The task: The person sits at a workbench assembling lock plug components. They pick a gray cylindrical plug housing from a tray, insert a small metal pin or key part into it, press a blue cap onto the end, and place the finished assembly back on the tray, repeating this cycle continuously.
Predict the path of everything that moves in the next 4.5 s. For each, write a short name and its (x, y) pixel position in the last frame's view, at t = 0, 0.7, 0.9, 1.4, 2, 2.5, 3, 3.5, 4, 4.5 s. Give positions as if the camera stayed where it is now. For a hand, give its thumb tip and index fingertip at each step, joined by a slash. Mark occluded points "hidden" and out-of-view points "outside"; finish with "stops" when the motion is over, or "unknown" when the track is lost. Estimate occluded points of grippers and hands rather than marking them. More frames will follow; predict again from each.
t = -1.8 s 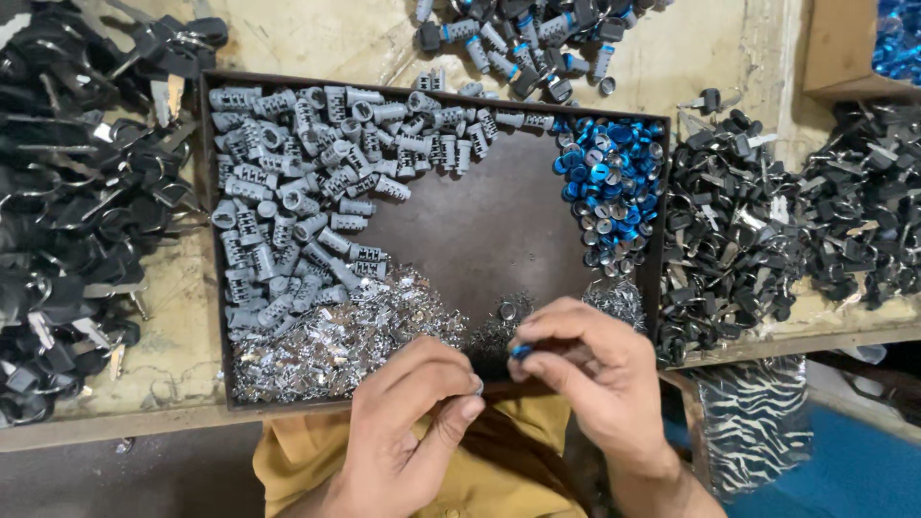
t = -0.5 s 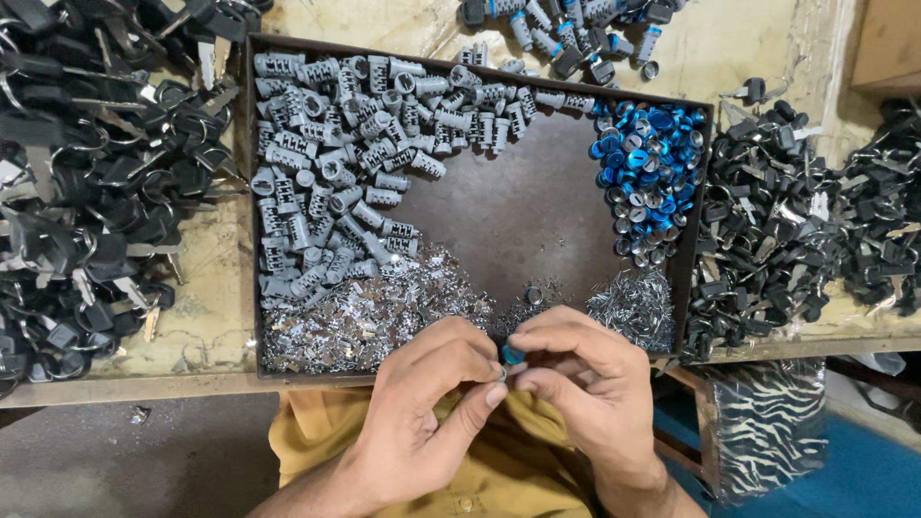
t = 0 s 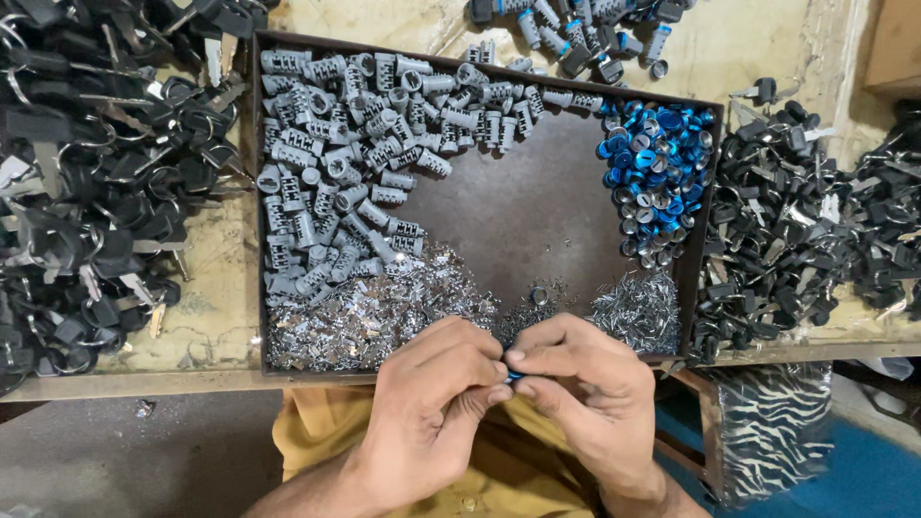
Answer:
blue cap: (512, 376) (472, 357) (474, 358) (464, 356) (444, 350) (503, 354) (508, 264) (513, 173) stops
pair of black-headed keys on a ring: hidden hidden hidden hidden (793, 253) (584, 360) (573, 301) (562, 242) (552, 182) (552, 182)
left hand: (507, 386)/(492, 379) (483, 364)/(484, 339) (485, 365)/(485, 342) (479, 361)/(483, 338) (466, 354)/(473, 331) (514, 361)/(525, 341) (510, 383)/(539, 345) (423, 334)/(419, 316) (415, 341)/(410, 328) (393, 364)/(387, 349)
right hand: (520, 388)/(517, 360) (577, 310)/(578, 291) (554, 304)/(550, 290) (757, 264)/(785, 237) (836, 262)/(860, 254) (615, 359)/(621, 331) (552, 372)/(566, 360) (553, 213)/(551, 178) (473, 328)/(456, 308) (473, 286)/(459, 273)

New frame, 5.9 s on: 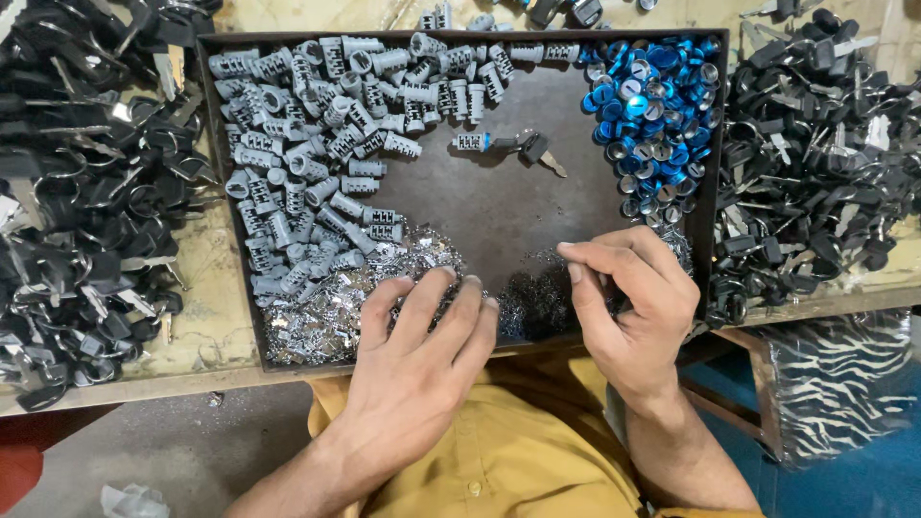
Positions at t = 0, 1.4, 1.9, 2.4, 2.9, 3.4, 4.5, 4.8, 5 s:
small metal shutter piece: hidden (511, 366) (515, 368) (513, 360) (512, 351) (511, 344) hidden hidden hidden
left hand: (459, 360)/(482, 304) (516, 380)/(504, 350) (507, 377)/(497, 366) (475, 350)/(464, 346) (482, 351)/(470, 347) (499, 342)/(494, 346) (490, 344)/(482, 347) (496, 343)/(489, 344) (511, 353)/(504, 356)
right hand: (578, 260)/(571, 244) (516, 379)/(526, 359) (512, 377)/(526, 351) (544, 225)/(548, 213) (576, 215)/(569, 202) (528, 348)/(528, 342) (640, 296)/(638, 263) (675, 295)/(681, 280) (697, 279)/(699, 268)

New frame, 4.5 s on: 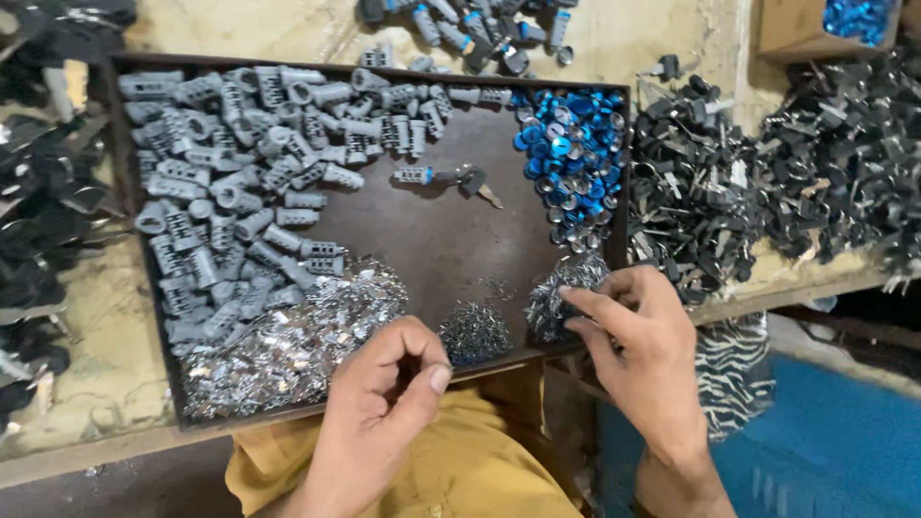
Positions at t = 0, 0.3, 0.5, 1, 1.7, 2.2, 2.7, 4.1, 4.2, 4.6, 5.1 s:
gray plug housing: hidden hidden hidden hidden hidden hidden hidden (453, 359) (457, 361) (458, 368) (439, 376)
left hand: (442, 376)/(435, 380) (448, 374)/(441, 376) (464, 382)/(457, 386) (488, 359)/(493, 362) (497, 363)/(500, 367) (490, 362)/(485, 363) (430, 352)/(423, 357) (423, 364)/(419, 372) (427, 370)/(422, 375) (437, 374)/(420, 374) (430, 380)/(400, 382)
right hand: (576, 319)/(574, 289) (604, 315)/(609, 302) (621, 301)/(623, 291) (511, 361)/(535, 351) (511, 364)/(535, 352) (500, 370)/(518, 354) (451, 353)/(457, 320) (463, 358)/(453, 339) (473, 355)/(453, 338) (489, 356)/(447, 341) (469, 362)/(432, 350)

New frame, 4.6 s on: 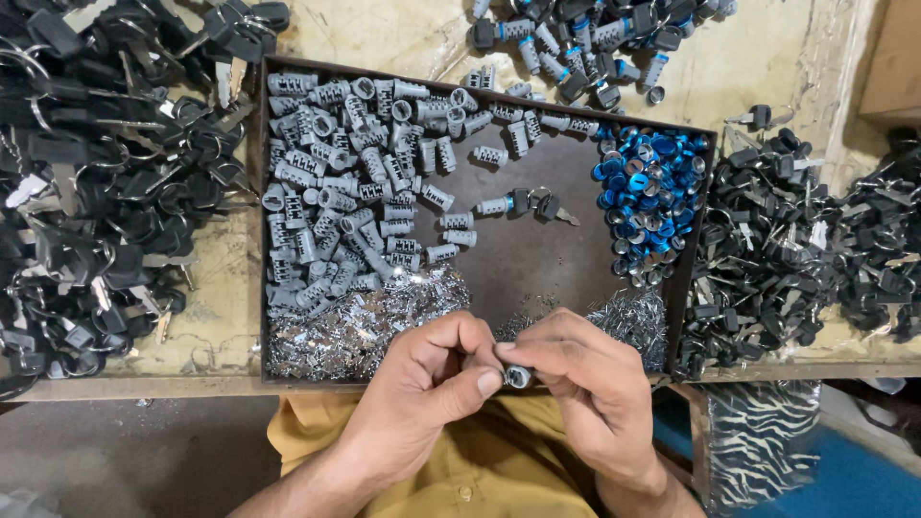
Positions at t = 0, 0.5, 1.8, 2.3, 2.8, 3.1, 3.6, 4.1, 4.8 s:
gray plug housing: (517, 376) (498, 379) (498, 370) (499, 361) hidden hidden hidden (510, 361) hidden
blue cap: hidden hidden hidden hidden hidden hidden hidden (523, 354) (478, 336)
left hand: (499, 377)/(481, 374) (488, 381)/(461, 377) (482, 370)/(462, 370) (490, 364)/(482, 356) (462, 356)/(462, 348) (491, 360)/(488, 349) (464, 373)/(460, 365) (510, 375)/(500, 364) (474, 341)/(480, 328)
right hand: (546, 370)/(512, 348) (527, 371)/(498, 354) (525, 368)/(496, 344) (497, 381)/(507, 335) (600, 192)/(609, 168) (603, 232)/(609, 217) (568, 168)/(569, 152) (531, 373)/(532, 341) (555, 262)/(597, 191)

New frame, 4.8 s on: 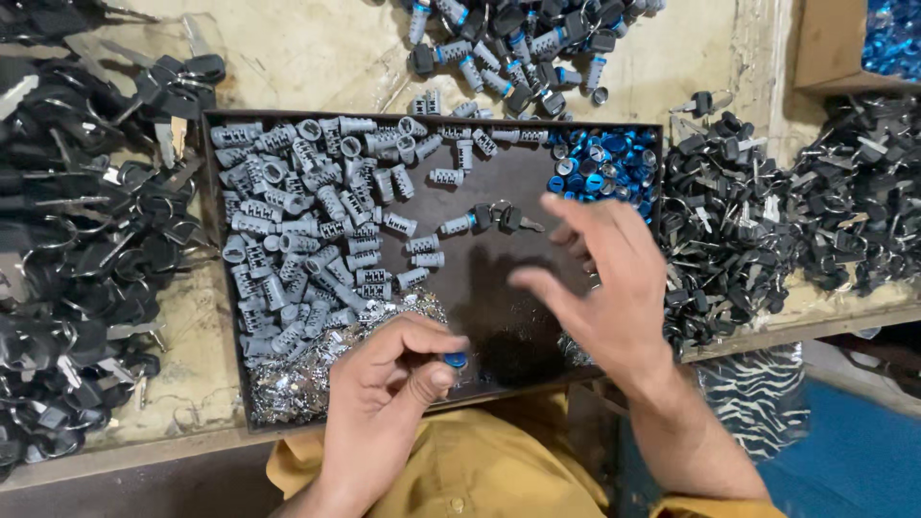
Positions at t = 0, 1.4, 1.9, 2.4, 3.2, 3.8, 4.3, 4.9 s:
gray plug housing: (456, 224) (536, 239) (498, 304) (457, 317) hidden hidden hidden hidden
blue cap: (472, 219) (543, 251) (500, 314) (466, 321) hidden hidden hidden hidden
pair of black-headed keys on a ring: (504, 217) (551, 268) (499, 337) (488, 357) (502, 386) (485, 376) hidden hidden
blue cap: (455, 360) (429, 368) (457, 369) (462, 397) (458, 390) (465, 386) hidden hidden
left hand: (451, 366)/(456, 351) (429, 373)/(432, 355) (458, 376)/(460, 359) (459, 404)/(468, 383) (463, 397)/(464, 376) (463, 394)/(464, 372) (434, 443)/(455, 405) (444, 431)/(456, 392)
right hand: (521, 276)/(549, 205) (566, 305)/(577, 298) (508, 366)/(515, 328) (507, 374)/(479, 340) (524, 380)/(527, 369) (494, 402)/(487, 359) (627, 316)/(661, 254) (517, 355)/(485, 334)

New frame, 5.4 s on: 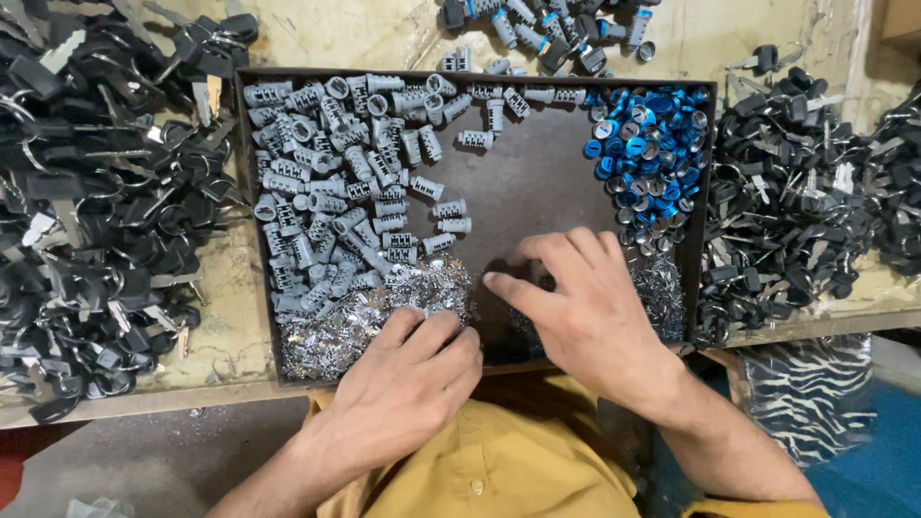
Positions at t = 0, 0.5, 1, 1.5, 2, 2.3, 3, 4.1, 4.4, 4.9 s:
left hand: (454, 393)/(468, 357) (448, 397)/(461, 364) (444, 387)/(463, 356) (325, 372)/(342, 356) (340, 387)/(352, 372) (337, 387)/(352, 373) (345, 382)/(358, 368) (377, 394)/(383, 376) (433, 382)/(418, 363) (489, 391)/(487, 390)
right hand: (540, 303)/(497, 281) (551, 280)/(532, 267) (540, 285)/(536, 271) (495, 282)/(479, 256) (485, 303)/(479, 289) (473, 294)/(471, 284) (555, 262)/(567, 249) (470, 301)/(447, 287) (481, 310)/(465, 281) (530, 437)/(524, 405)

